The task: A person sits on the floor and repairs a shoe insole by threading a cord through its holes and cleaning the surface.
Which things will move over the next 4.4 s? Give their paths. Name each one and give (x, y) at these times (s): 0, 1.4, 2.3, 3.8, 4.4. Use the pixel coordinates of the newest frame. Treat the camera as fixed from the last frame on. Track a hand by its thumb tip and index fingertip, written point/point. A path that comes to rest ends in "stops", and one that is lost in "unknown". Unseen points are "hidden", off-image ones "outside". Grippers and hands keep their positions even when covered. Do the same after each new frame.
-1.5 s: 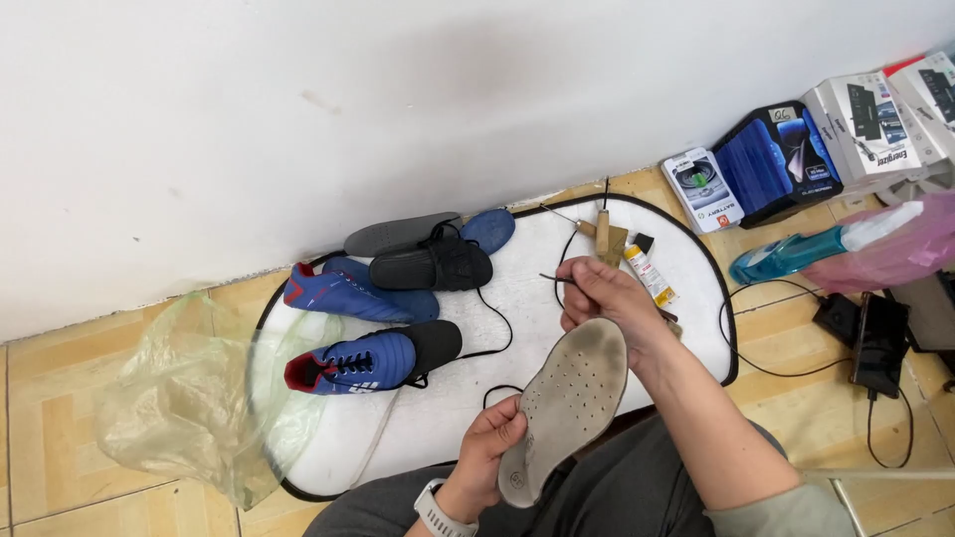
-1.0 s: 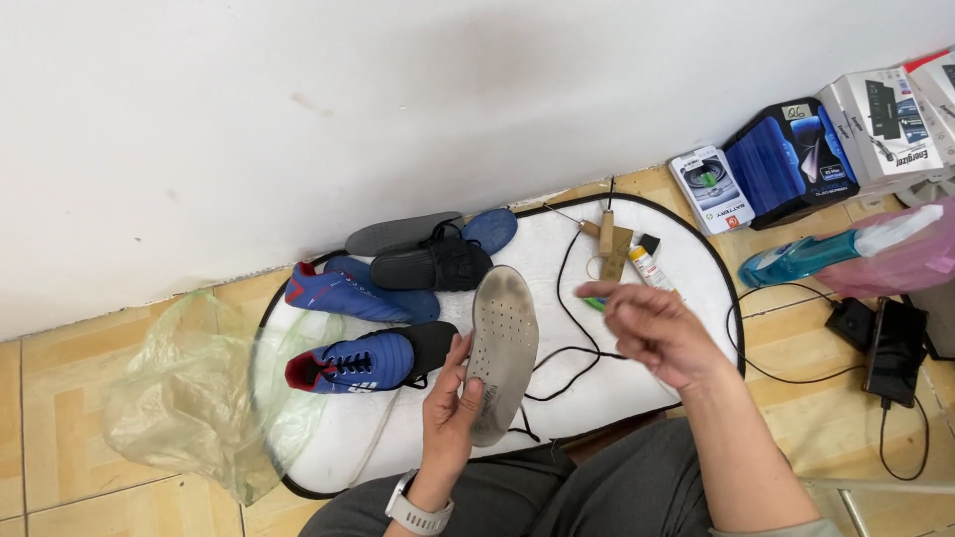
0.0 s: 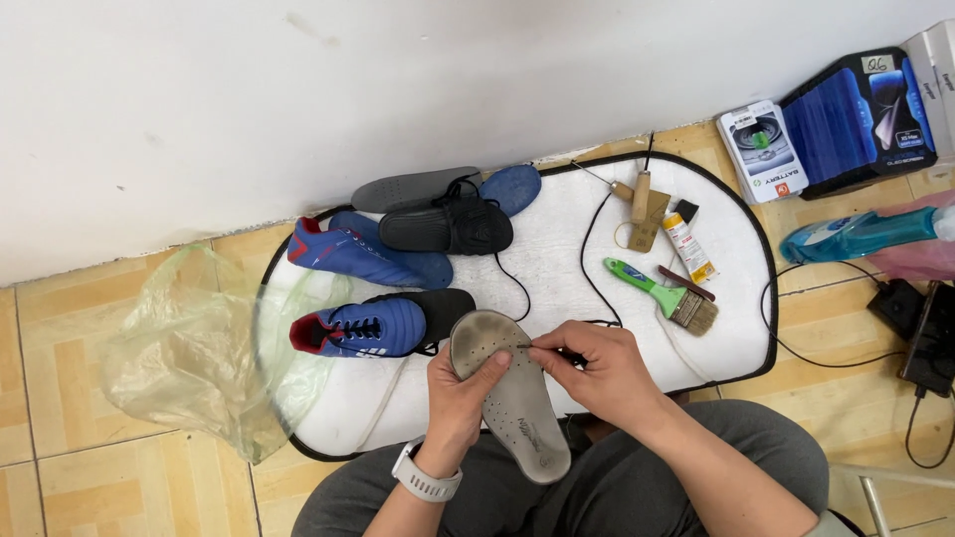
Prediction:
worn gray perforated insole: (512, 395) (519, 398) (524, 435) (492, 389) (482, 378)
long black shoelace: (604, 306) (616, 323) (567, 365) (584, 365) (582, 370)
left hand: (507, 355)/(499, 338) (513, 363)/(516, 345) (537, 394)/(537, 384) (491, 346)/(489, 352) (470, 334)/(464, 325)
right hand: (534, 355)/(531, 349) (533, 360)/(532, 364) (549, 302)/(557, 314) (529, 439)/(556, 444) (559, 527)/(580, 534)

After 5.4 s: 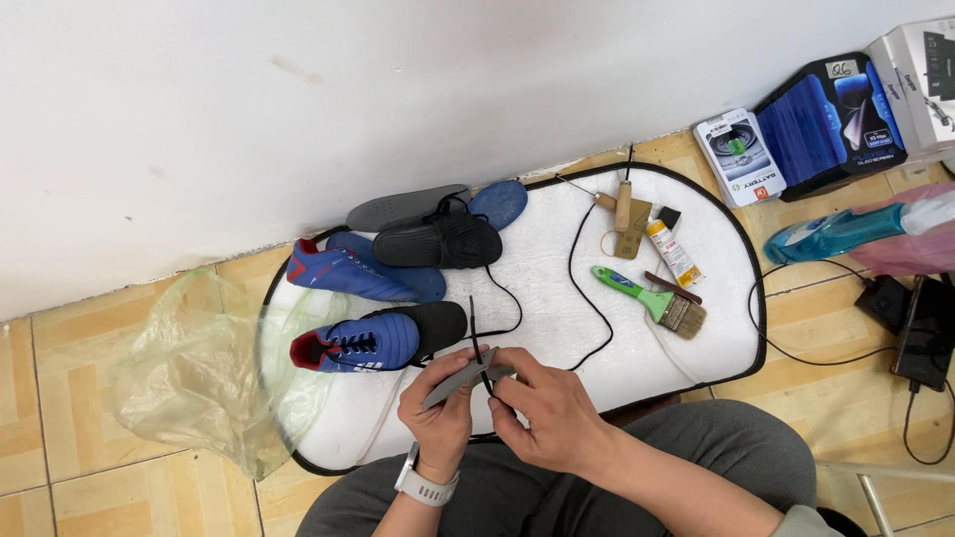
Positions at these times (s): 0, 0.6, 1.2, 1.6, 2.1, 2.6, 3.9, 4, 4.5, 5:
worn gray perforated insole: (464, 379) (457, 375) (502, 407) (507, 410) (506, 412) (496, 418) (502, 416) (502, 412) stops
long black shoelace: (595, 351) (599, 349) (601, 339) (602, 334) (529, 372) (496, 414) (499, 415) (501, 414) (488, 411) (490, 414)
left hand: (471, 371)/(467, 362) (462, 365)/(460, 358) (508, 378)/(503, 374) (514, 386)/(510, 376) (505, 384)/(508, 383) (497, 380)/(497, 370) (503, 381)/(498, 361) (504, 379)/(498, 363) (489, 368)/(487, 366) (490, 367)/(485, 361)
right hand: (497, 400)/(508, 405) (506, 422)/(525, 420) (510, 361)/(510, 375) (523, 339)/(525, 351) (528, 330)/(520, 338) (517, 367)/(511, 374) (512, 373)/(510, 372) (514, 371)/(511, 368) (503, 375)/(508, 354) (496, 374)/(494, 373)

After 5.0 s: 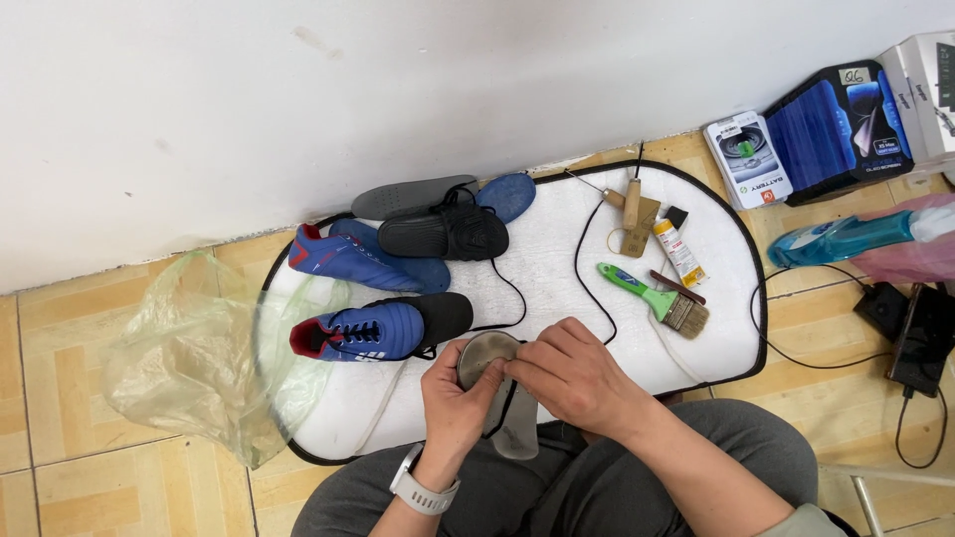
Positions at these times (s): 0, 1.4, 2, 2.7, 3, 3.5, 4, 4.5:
worn gray perforated insole: (509, 401) (507, 387) (508, 381) (502, 379) (513, 390) (526, 415) (525, 423) (520, 402)
long black shoelace: (506, 406) (517, 403) (514, 409) (507, 409) (526, 400) (538, 428) (544, 423) (537, 410)
left hand: (502, 360)/(496, 353) (495, 356)/(499, 346) (504, 361)/(508, 351) (498, 359)/(502, 346) (505, 369)/(506, 355) (521, 386)/(519, 369) (526, 392)/(522, 380) (518, 376)/(515, 362)
right hand: (513, 366)/(510, 365) (538, 364)/(508, 361) (524, 363)/(516, 359) (529, 372)/(511, 354) (537, 339)/(520, 335) (529, 364)/(531, 375) (547, 330)/(542, 331) (521, 334)/(515, 359)

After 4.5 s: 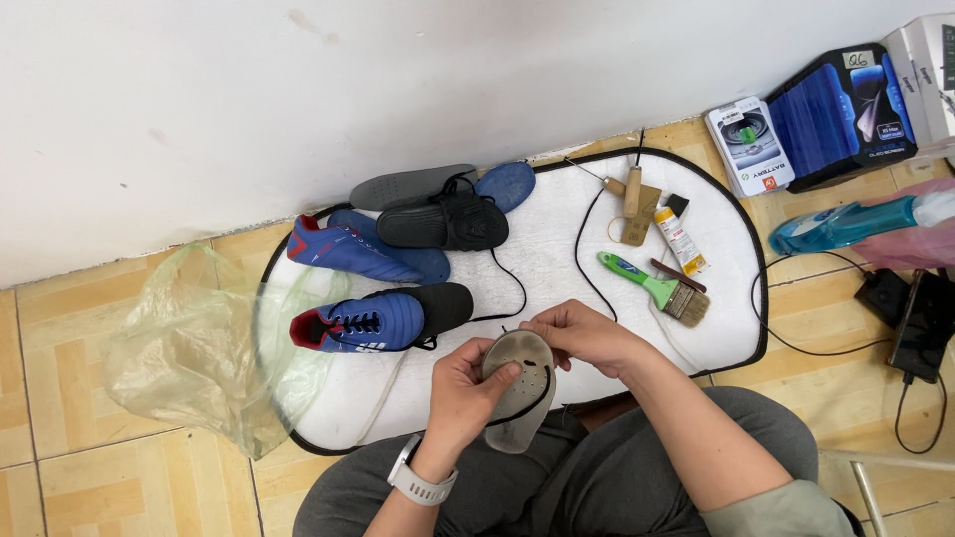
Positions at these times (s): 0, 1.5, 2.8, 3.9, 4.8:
right hand: (521, 325)/(515, 350) (539, 351)/(551, 361) (544, 348)/(537, 362) (533, 356)/(514, 331) (521, 349)/(510, 355)

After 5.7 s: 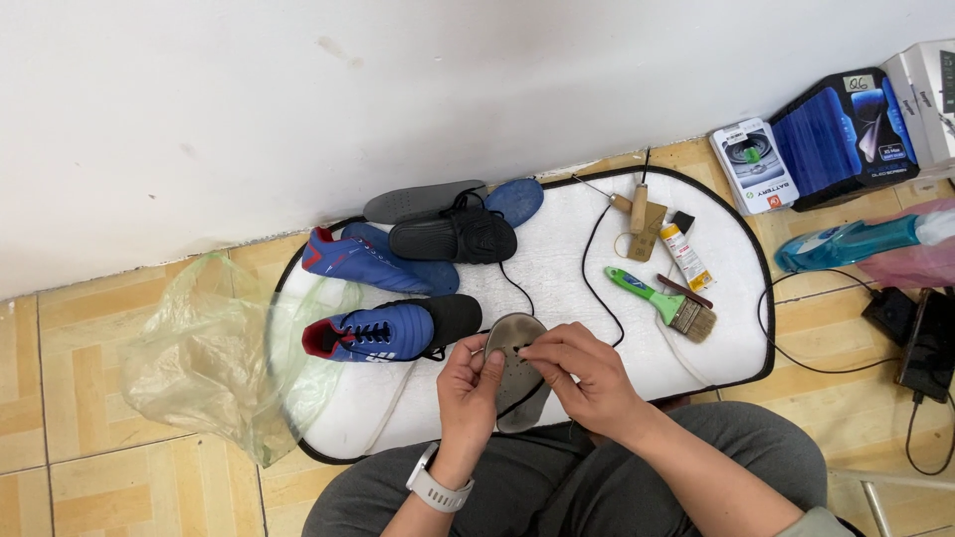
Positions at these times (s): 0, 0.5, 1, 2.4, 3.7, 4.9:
worn gray perforated insole: (518, 377) (524, 380) (525, 389) (542, 417) (535, 356) (309, 350)
long black shoelace: (525, 397) (528, 404) (527, 411) (564, 429) (550, 363) (518, 384)
left hand: (499, 353)/(502, 341) (511, 360)/(515, 343) (519, 366)/(524, 352) (526, 380)/(533, 366) (525, 356)/(525, 347) (312, 360)/(299, 323)
right hand: (536, 361)/(522, 352) (532, 354)/(524, 350) (528, 353)/(518, 351) (535, 367)/(537, 375) (560, 308)/(551, 287) (592, 334)/(575, 331)

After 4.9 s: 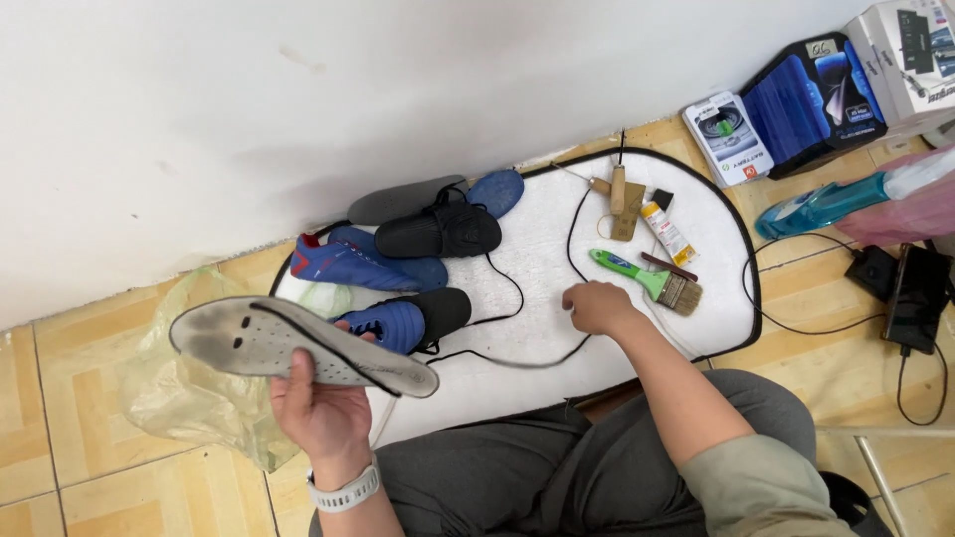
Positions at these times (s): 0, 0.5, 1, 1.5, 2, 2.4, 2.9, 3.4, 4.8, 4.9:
worn gray perforated insole: (298, 345) (353, 334) (432, 327) (429, 318) (400, 325) (434, 318) (458, 344) (515, 386) stops
long black shoelace: (507, 362) (538, 348) (559, 349) (553, 342) (546, 339) (539, 336) (541, 333) (551, 252) stops
left hand: (302, 353)/(287, 320) (353, 341)/(342, 312) (424, 329)/(421, 308) (419, 320)/(417, 301) (380, 319)/(375, 295) (426, 321)/(421, 302) (446, 336)/(445, 307) (514, 358)/(485, 382) (503, 346)/(502, 362) (504, 346)/(502, 363)
right hand: (583, 311)/(566, 310) (581, 290)/(583, 283) (566, 296)/(587, 309) (590, 239)/(594, 244) unknown

